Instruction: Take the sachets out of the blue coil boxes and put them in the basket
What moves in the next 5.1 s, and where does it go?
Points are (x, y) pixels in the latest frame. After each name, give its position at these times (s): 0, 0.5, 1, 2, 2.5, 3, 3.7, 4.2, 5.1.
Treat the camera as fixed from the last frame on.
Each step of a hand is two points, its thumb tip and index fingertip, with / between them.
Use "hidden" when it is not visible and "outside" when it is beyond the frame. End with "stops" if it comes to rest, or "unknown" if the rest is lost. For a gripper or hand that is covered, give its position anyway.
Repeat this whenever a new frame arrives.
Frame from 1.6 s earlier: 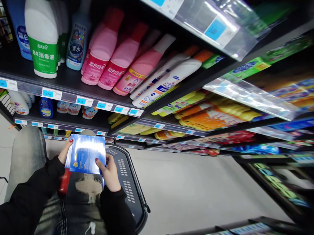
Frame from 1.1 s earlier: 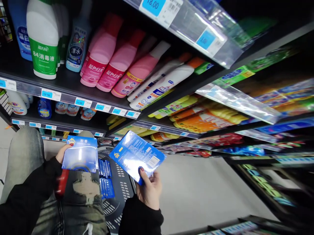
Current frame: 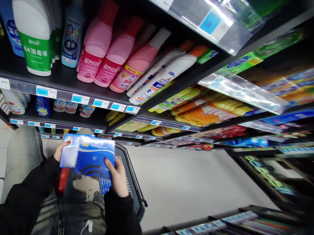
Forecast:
stack of blue mosquito coil boxes: (74, 150) (76, 155) (82, 161) (120, 167) (112, 177) (108, 177) (107, 181) (106, 179) (109, 180)
blue mosquito coil box: (96, 158) (106, 157) hidden hidden hidden hidden hidden hidden hidden
left hand: (69, 143)/(73, 143) (66, 143)/(74, 143) (75, 149)/(76, 135) (110, 178)/(121, 148) (73, 146)/(72, 137) (69, 151)/(66, 146) (66, 151)/(64, 148) (63, 152)/(59, 149) (57, 154)/(55, 153)
right hand: (105, 158)/(106, 159) (110, 155)/(109, 153) (105, 149)/(104, 132) (126, 180)/(139, 153) (105, 184)/(117, 177) (99, 181)/(108, 176) (104, 186)/(114, 179) (96, 181)/(104, 176) (90, 160)/(96, 155)

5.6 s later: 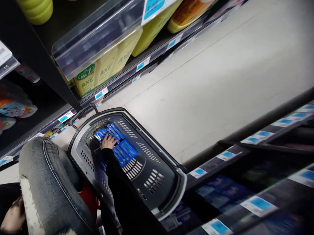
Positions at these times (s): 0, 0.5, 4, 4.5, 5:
stack of blue mosquito coil boxes: (108, 134) (108, 134) outside outside outside
left hand: (25, 204)/(30, 202) (28, 204)/(31, 201) outside outside outside
right hand: (101, 141)/(108, 133) (100, 142)/(112, 132) outside unknown

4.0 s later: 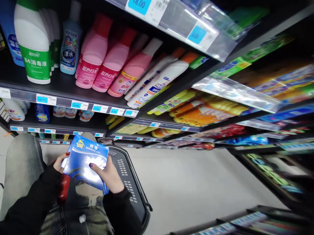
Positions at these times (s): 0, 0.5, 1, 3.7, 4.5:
stack of blue mosquito coil boxes: (82, 161) (84, 157) (76, 157) (82, 161) (79, 157)
blue mosquito coil box: (87, 161) (126, 162) (83, 162) (109, 153) (89, 164)
left hand: (70, 155)/(73, 155) (72, 156)/(74, 154) (69, 156)/(71, 156) (73, 157)/(77, 151) (73, 157)/(75, 154)
right hand: (93, 160)/(101, 156) (129, 159)/(135, 159) (78, 159)/(90, 145) (108, 165)/(108, 158) (62, 182)/(90, 157)

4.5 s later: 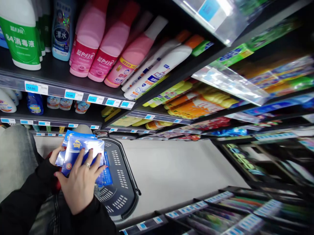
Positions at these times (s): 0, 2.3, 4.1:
stack of blue mosquito coil boxes: (74, 149) (82, 155) (77, 151)
blue mosquito coil box: (83, 155) (87, 152) (117, 156)
left hand: (67, 149)/(70, 146) (71, 143)/(74, 136) (67, 146)/(73, 140)

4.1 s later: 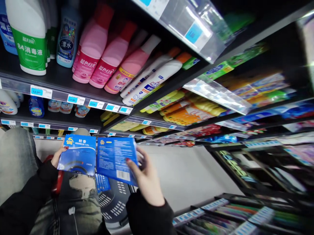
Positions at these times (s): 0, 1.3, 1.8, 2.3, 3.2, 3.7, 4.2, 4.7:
blue mosquito coil box: (117, 159) hidden (85, 153) (92, 154) (128, 165) (98, 151) (114, 148) (99, 158)
right hand: (124, 159)/(130, 148) (95, 153)/(100, 143) (94, 158)/(98, 150) (94, 163)/(105, 146) (143, 160)/(159, 154) (110, 159)/(115, 162) (124, 154)/(121, 153) (101, 159)/(99, 158)

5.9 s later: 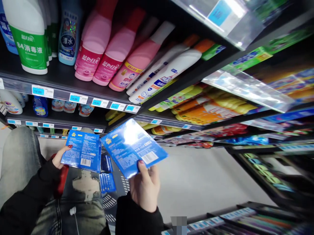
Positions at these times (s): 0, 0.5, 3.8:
stack of blue mosquito coil boxes: (81, 150) (74, 148) (96, 164)
blue mosquito coil box: (133, 148) (96, 158) (100, 164)
left hand: (72, 147)/(73, 145) (72, 147)/(74, 145) (80, 150)/(80, 140)
right hand: (138, 160)/(140, 154) (114, 159)/(117, 160) (111, 161)/(108, 161)

